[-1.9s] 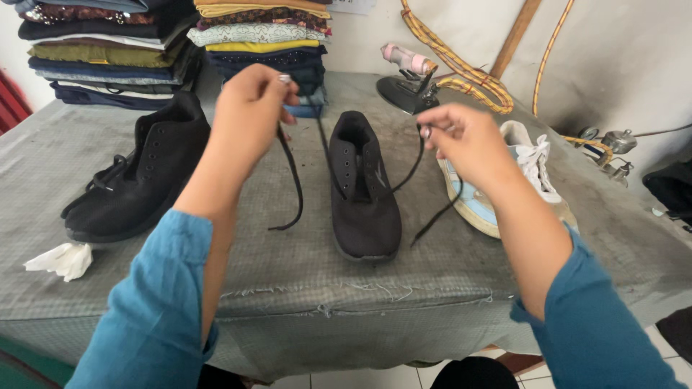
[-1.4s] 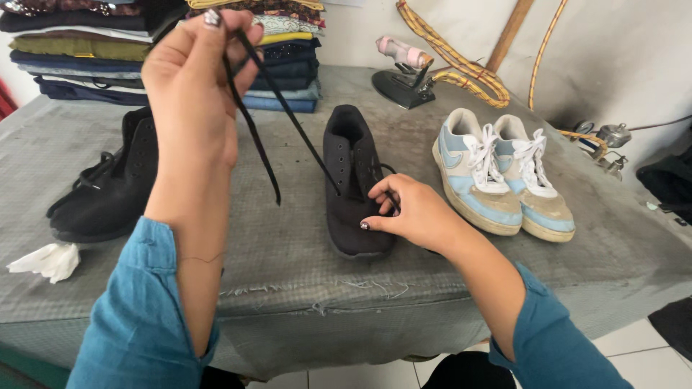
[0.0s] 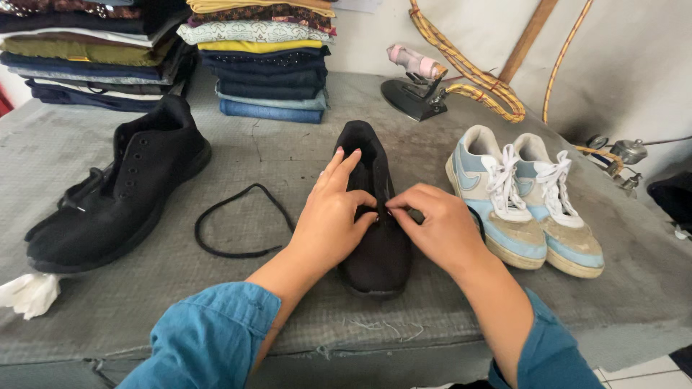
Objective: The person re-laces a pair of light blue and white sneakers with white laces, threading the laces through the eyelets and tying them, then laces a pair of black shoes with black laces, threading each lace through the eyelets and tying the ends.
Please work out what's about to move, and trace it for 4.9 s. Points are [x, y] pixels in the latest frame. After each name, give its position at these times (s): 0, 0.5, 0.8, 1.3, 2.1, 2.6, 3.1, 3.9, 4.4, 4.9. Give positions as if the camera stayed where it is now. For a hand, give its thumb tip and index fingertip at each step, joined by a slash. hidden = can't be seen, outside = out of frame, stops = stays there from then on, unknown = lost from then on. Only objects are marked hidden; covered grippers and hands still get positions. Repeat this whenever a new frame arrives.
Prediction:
black shoelace: [294, 227] [295, 227] [328, 235] [377, 213] [354, 214] [355, 214] [309, 188] [294, 186] [319, 210] [334, 217]
left hand: [373, 220]/[373, 209] [373, 210]/[370, 207] [343, 162]/[342, 158] [369, 215]/[367, 191] [358, 215]/[338, 205] [347, 211]/[345, 209] [132, 116]/[132, 112] outside/[4, 76] [337, 133]/[337, 131] [336, 195]/[340, 189]
right hand: [394, 213]/[392, 204] [400, 211]/[382, 192] [396, 210]/[380, 194] [398, 153]/[393, 155] [367, 216]/[363, 208] [366, 214]/[363, 206] [387, 212]/[354, 203] [382, 216]/[353, 201] [380, 211]/[363, 193] [383, 200]/[374, 190]

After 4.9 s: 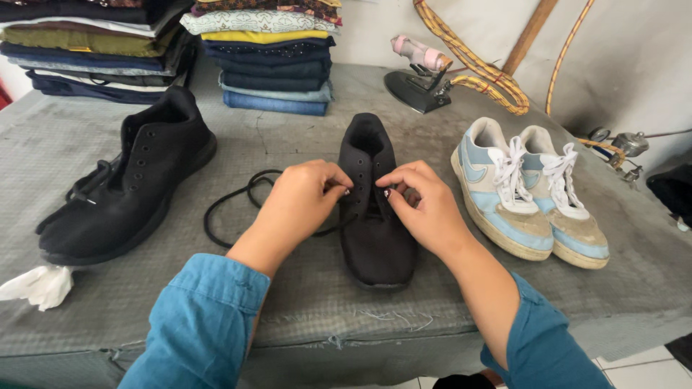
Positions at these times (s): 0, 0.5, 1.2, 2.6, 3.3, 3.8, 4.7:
black shoelace: [341, 211] [360, 200] [364, 197] [406, 205] [321, 237] [381, 197] [378, 201]
left hand: [343, 189]/[347, 183] [355, 187]/[355, 180] [351, 184]/[354, 170] [388, 184]/[399, 145] [255, 83]/[261, 83] [378, 187]/[379, 187] [374, 190]/[379, 184]
right hand: [390, 194]/[381, 184] [380, 198]/[372, 185] [385, 184]/[386, 180] [528, 137]/[526, 135] [396, 184]/[379, 172] [394, 181]/[402, 171] [394, 197]/[394, 191]

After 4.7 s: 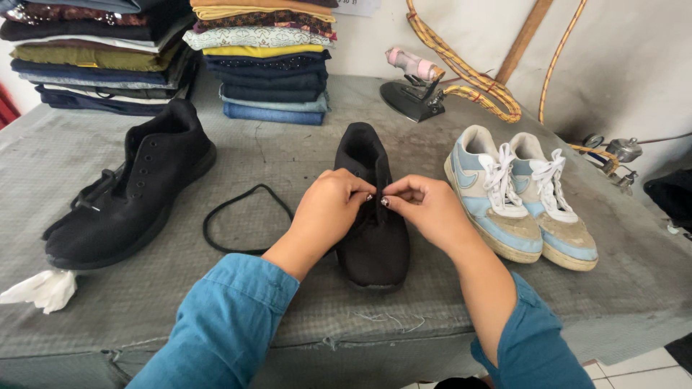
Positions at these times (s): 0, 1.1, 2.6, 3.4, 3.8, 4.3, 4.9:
black shoelace: [373, 205] [369, 205] [377, 196] [328, 164] [313, 161] [341, 193] [347, 196]
left hand: [368, 194]/[373, 189] [342, 182]/[364, 173] [370, 187]/[370, 178] [188, 115]/[197, 114] [100, 112]/[107, 109] [345, 159]/[349, 139] [337, 188]/[352, 161]
right hand: [388, 201]/[388, 195] [389, 200]/[395, 198] [389, 185]/[390, 174] [406, 185]/[379, 167] [404, 186]/[380, 165] [381, 164]/[370, 155] [363, 185]/[364, 177]

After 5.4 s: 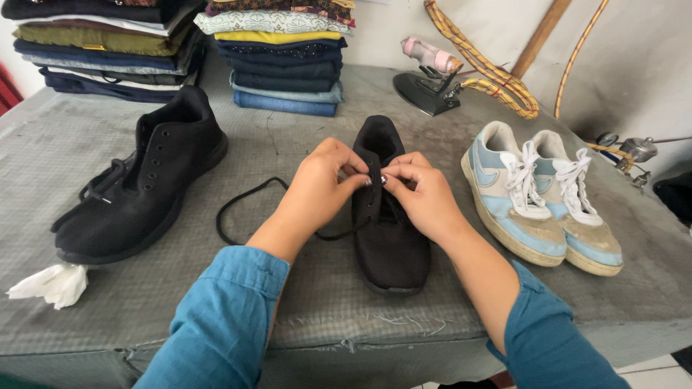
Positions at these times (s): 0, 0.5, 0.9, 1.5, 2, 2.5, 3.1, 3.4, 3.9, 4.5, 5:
black shoelace: [370, 197] [336, 177] [354, 198] [319, 191] [344, 175] [388, 193] [395, 188] [398, 189] [396, 191] [398, 187] [399, 185]
left hand: [365, 183]/[363, 170] [279, 114]/[281, 115] [354, 180]/[351, 187] [264, 112]/[271, 133] [266, 102]/[263, 79] [382, 175]/[376, 170] [393, 167]/[394, 163] [391, 172]/[389, 167] [394, 177]/[396, 172] [394, 170]/[395, 171] [388, 174]/[393, 170]
right hand: [384, 182]/[380, 176] [399, 178]/[387, 171] [408, 175]/[392, 157] [403, 181]/[391, 159] [399, 172]/[408, 161] [411, 170]/[406, 162] [415, 171]/[410, 158] stops

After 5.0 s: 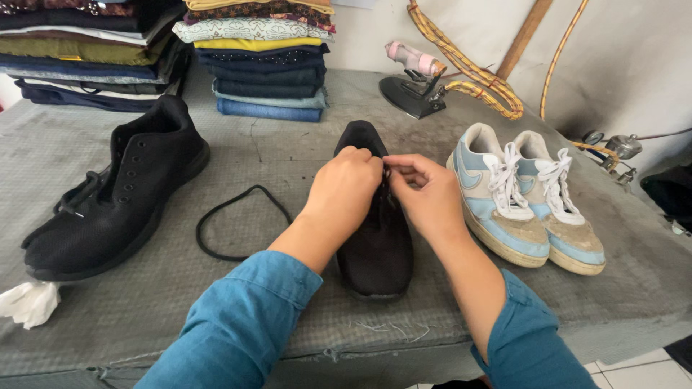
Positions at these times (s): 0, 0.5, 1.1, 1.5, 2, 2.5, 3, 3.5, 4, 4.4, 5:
black shoelace: [382, 189] [376, 192] [378, 187] [373, 193] [360, 191] [361, 196] [336, 179] [331, 181] [302, 234] [329, 242] [372, 209]
left hand: [370, 179]/[375, 174] [356, 164]/[366, 159] [352, 172]/[367, 160] [347, 174]/[359, 158] [343, 176]/[352, 159] [348, 177]/[351, 157] [277, 112]/[282, 113] [216, 104]/[220, 108] [267, 254]/[263, 245] [295, 221]/[294, 216] [365, 209]/[364, 206]
right hand: [393, 176]/[388, 160] [433, 158]/[426, 155] [543, 153]/[535, 158] [422, 146]/[418, 134] [365, 166]/[364, 159] [366, 173]/[365, 165] [383, 165]/[367, 161] [378, 168]/[374, 165] [385, 191]/[381, 182] [396, 207]/[385, 200] [379, 220]/[391, 209]

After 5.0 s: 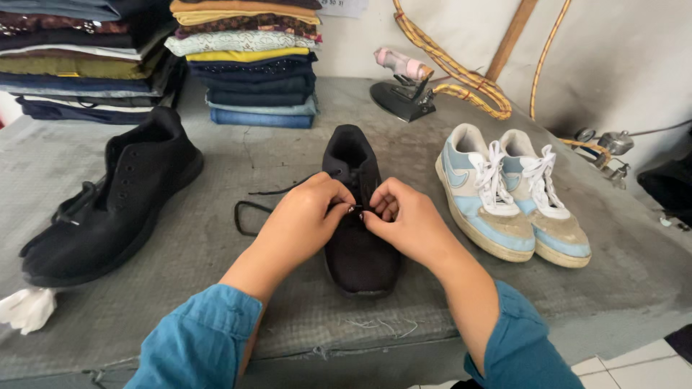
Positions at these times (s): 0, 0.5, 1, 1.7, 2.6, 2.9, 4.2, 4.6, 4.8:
black shoelace: [357, 209] [349, 204] [342, 214] [346, 212] [342, 215] [343, 208] [392, 203] [364, 210] [368, 210]
left hand: [348, 208]/[348, 205] [339, 189]/[339, 184] [329, 212]/[327, 211] [338, 210]/[340, 203] [335, 216]/[334, 212] [328, 200]/[338, 188] [322, 204]/[347, 197] stops
right hand: [365, 219]/[376, 208] [385, 202]/[380, 194] [360, 220]/[356, 209] [354, 220]/[354, 206] [349, 223]/[353, 212] [351, 217]/[354, 206] [573, 156]/[577, 151] [374, 215]/[377, 206] [386, 212]/[392, 205]

